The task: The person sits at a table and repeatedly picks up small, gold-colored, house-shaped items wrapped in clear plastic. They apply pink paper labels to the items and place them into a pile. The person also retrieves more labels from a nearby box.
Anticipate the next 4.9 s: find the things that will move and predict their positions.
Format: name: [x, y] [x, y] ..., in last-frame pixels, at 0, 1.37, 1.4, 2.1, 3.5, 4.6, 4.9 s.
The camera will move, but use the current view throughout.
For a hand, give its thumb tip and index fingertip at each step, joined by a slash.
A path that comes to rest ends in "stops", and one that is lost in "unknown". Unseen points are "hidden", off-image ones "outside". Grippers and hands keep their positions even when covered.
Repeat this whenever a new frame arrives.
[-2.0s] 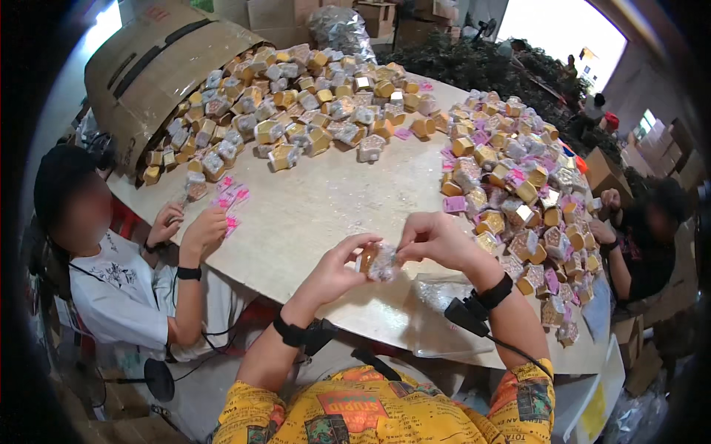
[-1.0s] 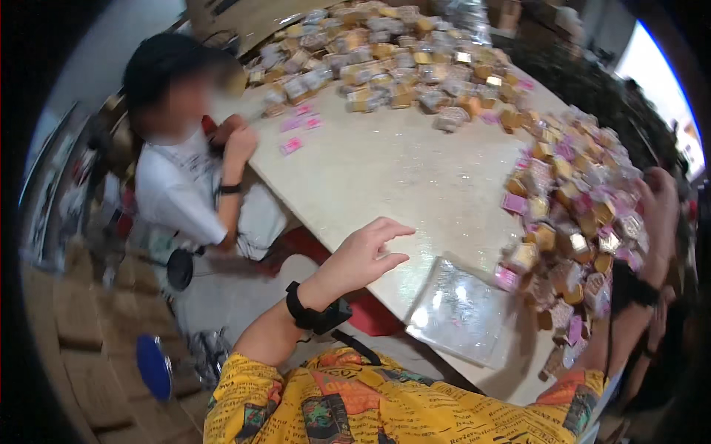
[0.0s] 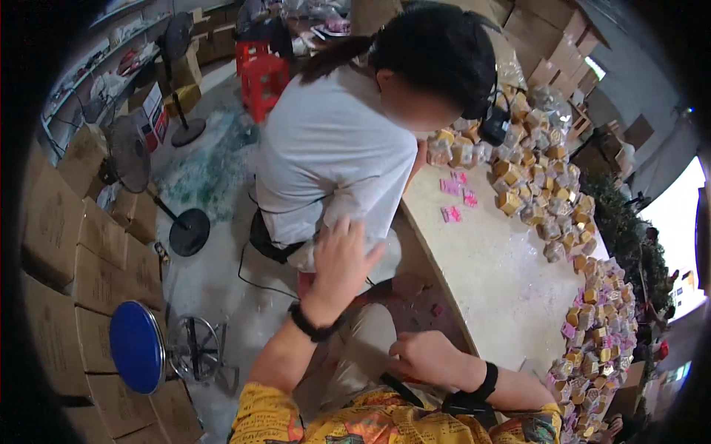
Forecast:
left hand: [376, 245]/[362, 224] [254, 389]/[257, 394] [250, 393]/[255, 398] [143, 308]/[144, 310] [118, 168]/[114, 168] [113, 184]/[111, 182] [113, 150]/[109, 155]
right hand: [394, 364]/[402, 357] [307, 330]/[304, 326] [297, 334]/[294, 331] [179, 280]/[178, 270] [226, 120]/[228, 115] [217, 110]/[221, 106] [257, 86]/[261, 84]

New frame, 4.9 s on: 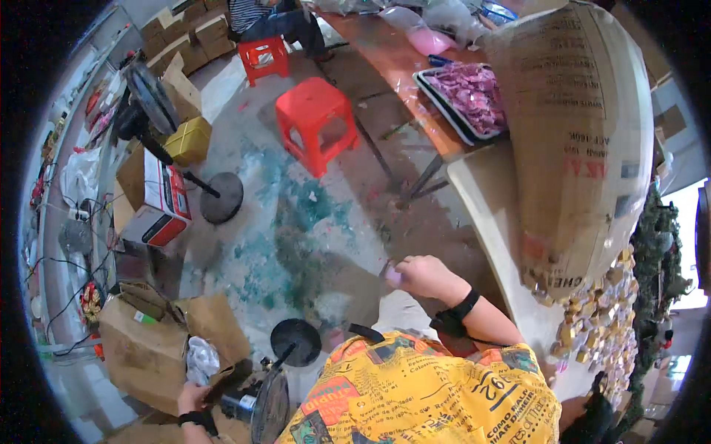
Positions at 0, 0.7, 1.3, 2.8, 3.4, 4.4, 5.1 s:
bunch of pink paper labels: hidden hidden [467, 128] [459, 120] [463, 113] [455, 110] [453, 103]
left hand: [211, 388]/[207, 390] [355, 133]/[354, 117] [444, 119]/[449, 86] [444, 120]/[455, 99] [448, 109]/[455, 100] [439, 86]/[442, 84] [444, 82]/[449, 81]
right hand: [403, 285]/[404, 274] [473, 147]/[484, 147] [467, 124]/[493, 151] [461, 113]/[472, 131] [455, 108]/[460, 124] [469, 111]/[469, 117] [460, 100]/[467, 107]

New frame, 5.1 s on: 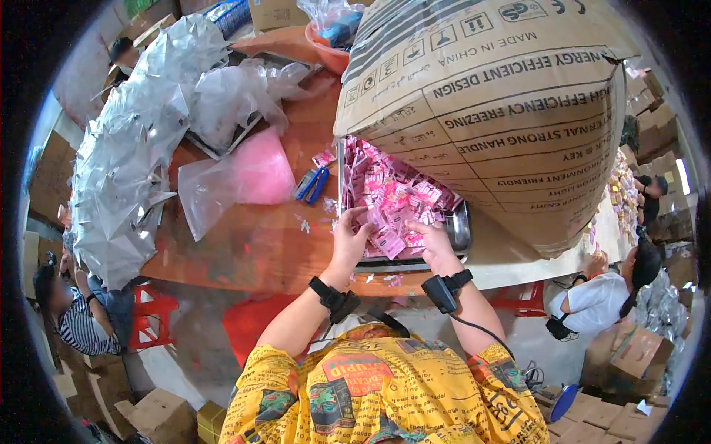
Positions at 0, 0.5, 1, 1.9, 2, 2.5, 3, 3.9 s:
bunch of pink paper labels: [398, 228] [399, 225] [395, 230] [450, 226] [453, 225] [457, 237] [467, 247] [474, 273]
bunch of pink paper labels: hidden hidden hidden [385, 197] [388, 192] [389, 191] [389, 182] [388, 191]
left hand: [369, 221]/[367, 210] [377, 207]/[372, 189] [368, 194]/[362, 188] [364, 205]/[367, 211] [369, 203]/[371, 214] [379, 198]/[360, 209] [384, 175]/[392, 179] [391, 195]/[394, 190]
right hand: [406, 223]/[410, 212] [402, 219]/[407, 211] [406, 225]/[406, 218] [461, 236]/[458, 218] [464, 237]/[462, 218] [466, 248]/[466, 224] [474, 259]/[476, 234] [485, 288]/[487, 265]

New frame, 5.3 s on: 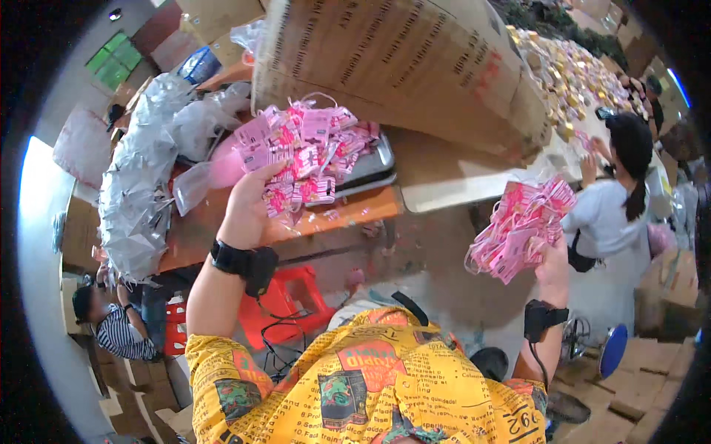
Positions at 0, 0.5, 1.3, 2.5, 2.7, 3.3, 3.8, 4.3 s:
bunch of pink paper labels: [520, 226] [570, 274] [607, 265] [644, 233] [648, 221] [644, 172] [630, 148] [616, 124]
bunch of pink paper labels: [300, 153] [446, 143] [564, 88] [620, 55] [621, 68] [595, 96] [569, 111] [553, 109]
left hand: [284, 161]/[290, 156] [427, 141]/[430, 138] [557, 85]/[560, 89] [631, 59]/[630, 60] [630, 71]/[629, 71] [592, 98]/[586, 96] [562, 112]/[557, 111] [549, 114]/[546, 125]
right hand: [536, 239]/[540, 218] [573, 286]/[581, 272] [604, 277]/[610, 271] [643, 240]/[642, 234] [647, 228]/[647, 222] [645, 179]/[642, 171] [633, 154]/[627, 145] [618, 129]/[611, 122]

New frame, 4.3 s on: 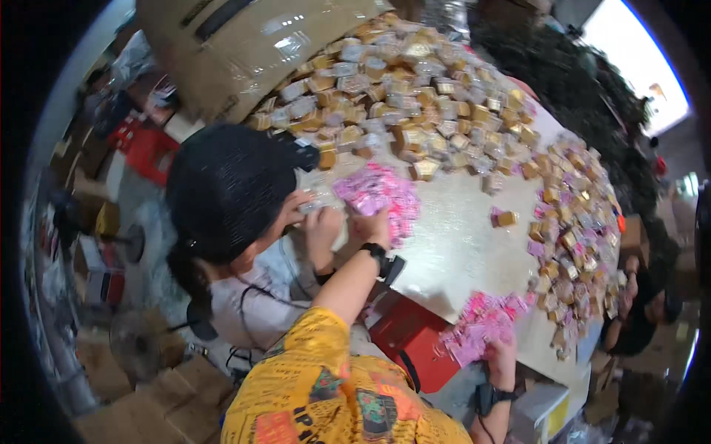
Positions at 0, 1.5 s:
bunch of pink paper labels: [485, 324] [500, 268]
bunch of pink paper labels: [379, 199] [386, 221]
left hand: [383, 206]/[367, 215] [440, 304]/[441, 292]
right hand: [488, 337]/[493, 317] [526, 359]/[526, 352]

